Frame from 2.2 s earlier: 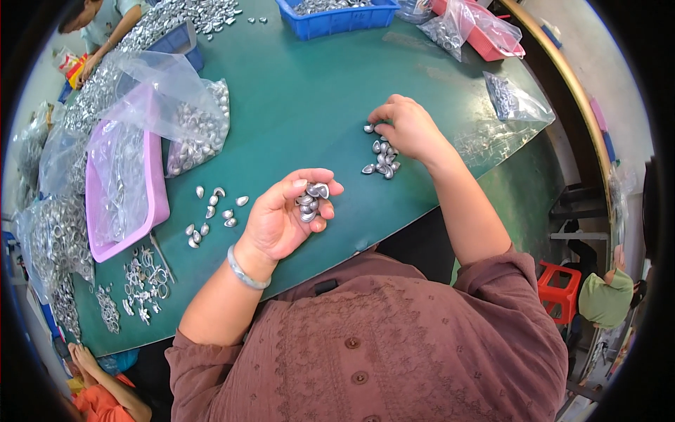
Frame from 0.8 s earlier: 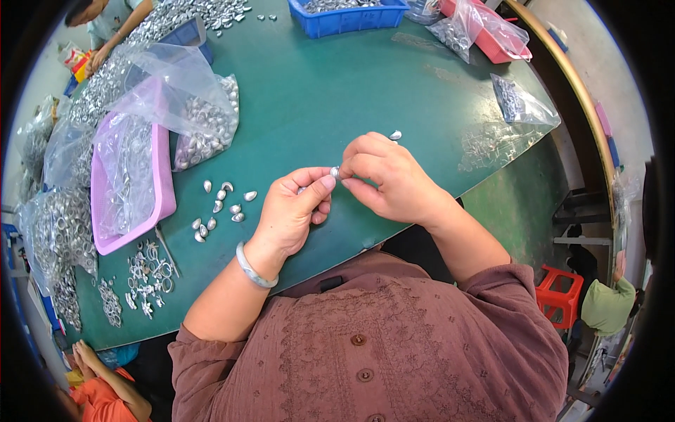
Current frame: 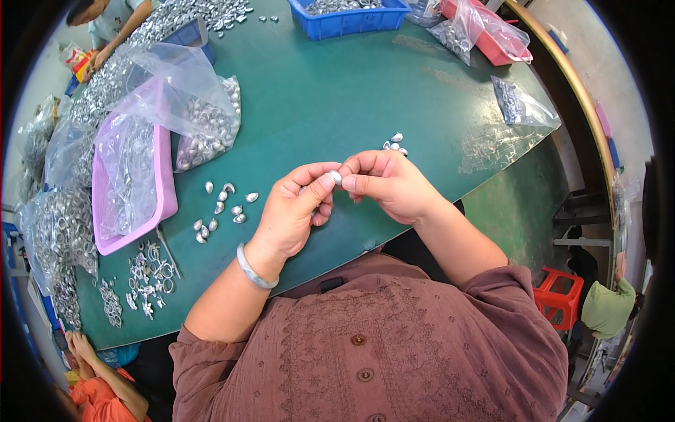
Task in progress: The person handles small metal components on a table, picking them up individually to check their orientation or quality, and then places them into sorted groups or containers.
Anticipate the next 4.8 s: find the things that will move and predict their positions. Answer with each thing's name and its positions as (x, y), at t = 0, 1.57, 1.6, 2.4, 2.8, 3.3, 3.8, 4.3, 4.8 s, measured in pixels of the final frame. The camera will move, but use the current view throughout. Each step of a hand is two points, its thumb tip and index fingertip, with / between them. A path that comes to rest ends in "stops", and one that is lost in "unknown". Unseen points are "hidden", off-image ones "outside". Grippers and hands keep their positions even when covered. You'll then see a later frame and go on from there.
silver teardrop shell: hidden hidden hidden (374, 170) (369, 190) (364, 182) (339, 177) (344, 180) (342, 182)
left hand: (330, 175)/(338, 170) (111, 69)/(119, 63) (120, 64)/(127, 59) (228, 98)/(226, 87) (359, 185)/(361, 179) (355, 183)/(359, 178) (329, 171)/(348, 170) (336, 177)/(353, 169) (335, 180)/(350, 170)
right hand: (345, 180)/(340, 180) (380, 87)/(373, 83) (386, 93)/(379, 88) (381, 172)/(377, 160) (377, 194)/(375, 183) (369, 192)/(365, 177) (394, 162)/(391, 148) (398, 149)/(395, 143) (389, 151)/(387, 144)

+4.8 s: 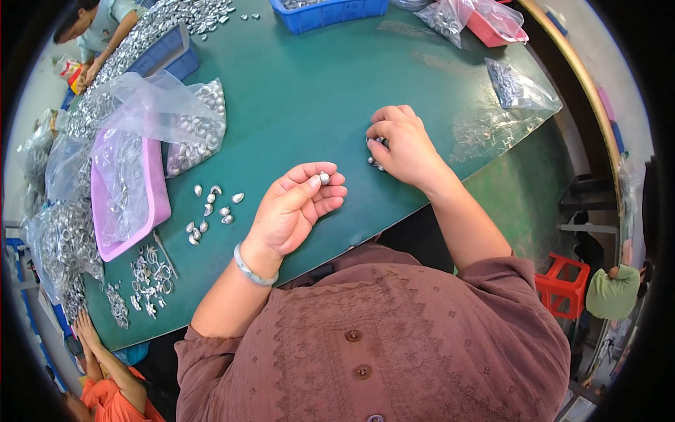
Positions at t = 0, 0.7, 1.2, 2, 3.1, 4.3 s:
silver teardrop shell: hidden (341, 171) (341, 178) (324, 192) (330, 187) (323, 125)
left hand: (316, 177)/(331, 166) (327, 180)/(339, 182) (330, 180)/(339, 188) (314, 179)/(316, 204) (317, 173)/(326, 190) (300, 167)/(312, 175)
right hand: (374, 143)/(373, 136) (347, 181)/(336, 161) (346, 188)/(338, 168) (393, 140)/(384, 127) (340, 193)/(335, 190) (327, 128)/(328, 127)

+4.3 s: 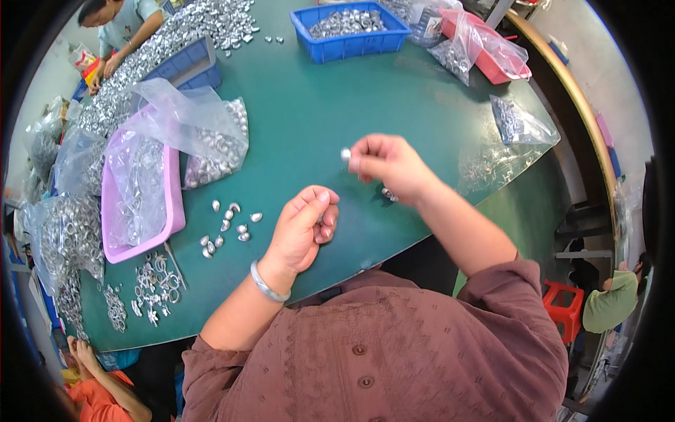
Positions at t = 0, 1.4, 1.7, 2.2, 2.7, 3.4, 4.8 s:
left hand: (323, 193)/(333, 201) (335, 200)/(346, 202) (331, 199)/(340, 209) (326, 195)/(340, 210) (328, 201)/(342, 200) (322, 200)/(346, 194) (333, 203)/(350, 201)
right hand: (350, 158)/(350, 157) (346, 212)/(345, 201) (353, 207)/(348, 201) (351, 213)/(346, 206) (352, 215)/(351, 209) (395, 175)/(386, 167) (366, 209)/(365, 205)

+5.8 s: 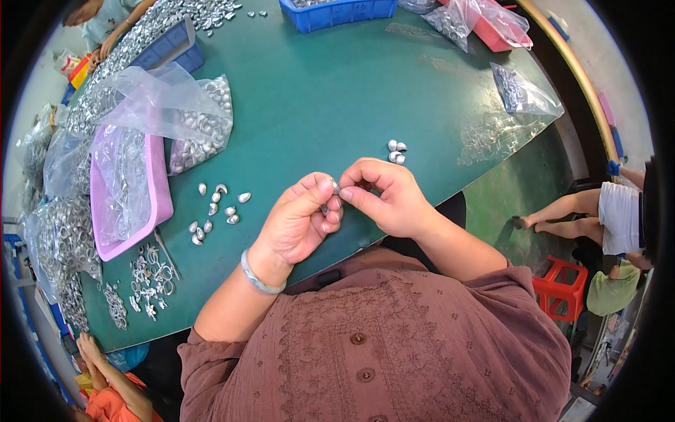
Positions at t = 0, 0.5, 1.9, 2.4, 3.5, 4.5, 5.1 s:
silver teardrop shell: hidden hidden (353, 184) (337, 187) (343, 189) hidden hidden
left hand: (323, 178)/(330, 187) (323, 179)/(336, 170) (333, 185)/(346, 184) (325, 179)/(334, 194) (335, 193)/(347, 184) (322, 177)/(334, 187) (313, 174)/(321, 187)
right hand: (346, 192)/(346, 189) (352, 178)/(348, 184) (360, 188)/(360, 178) (349, 192)/(343, 170) (377, 147)/(377, 137) (358, 184)/(353, 152) (339, 193)/(342, 187)

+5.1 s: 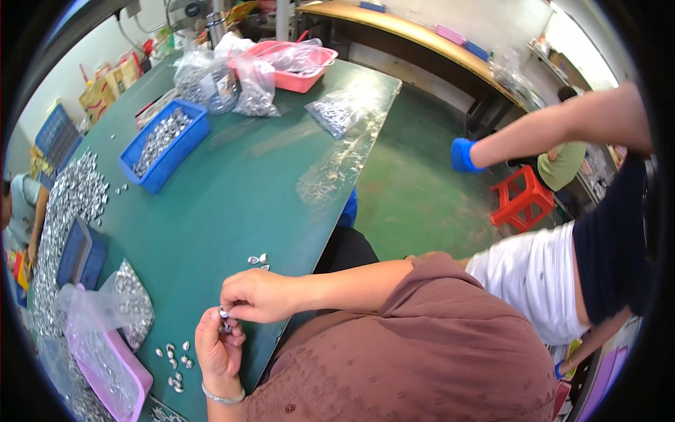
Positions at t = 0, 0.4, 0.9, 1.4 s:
silver teardrop shell: (224, 313) (219, 312) (223, 294) (223, 288)
left hand: (211, 309)/(222, 315) (204, 303)/(216, 309) (206, 285)/(220, 293) (210, 281)/(222, 291)
right hand: (233, 313)/(232, 309) (228, 310)/(229, 308) (237, 293)/(234, 291) (236, 286)/(233, 282)

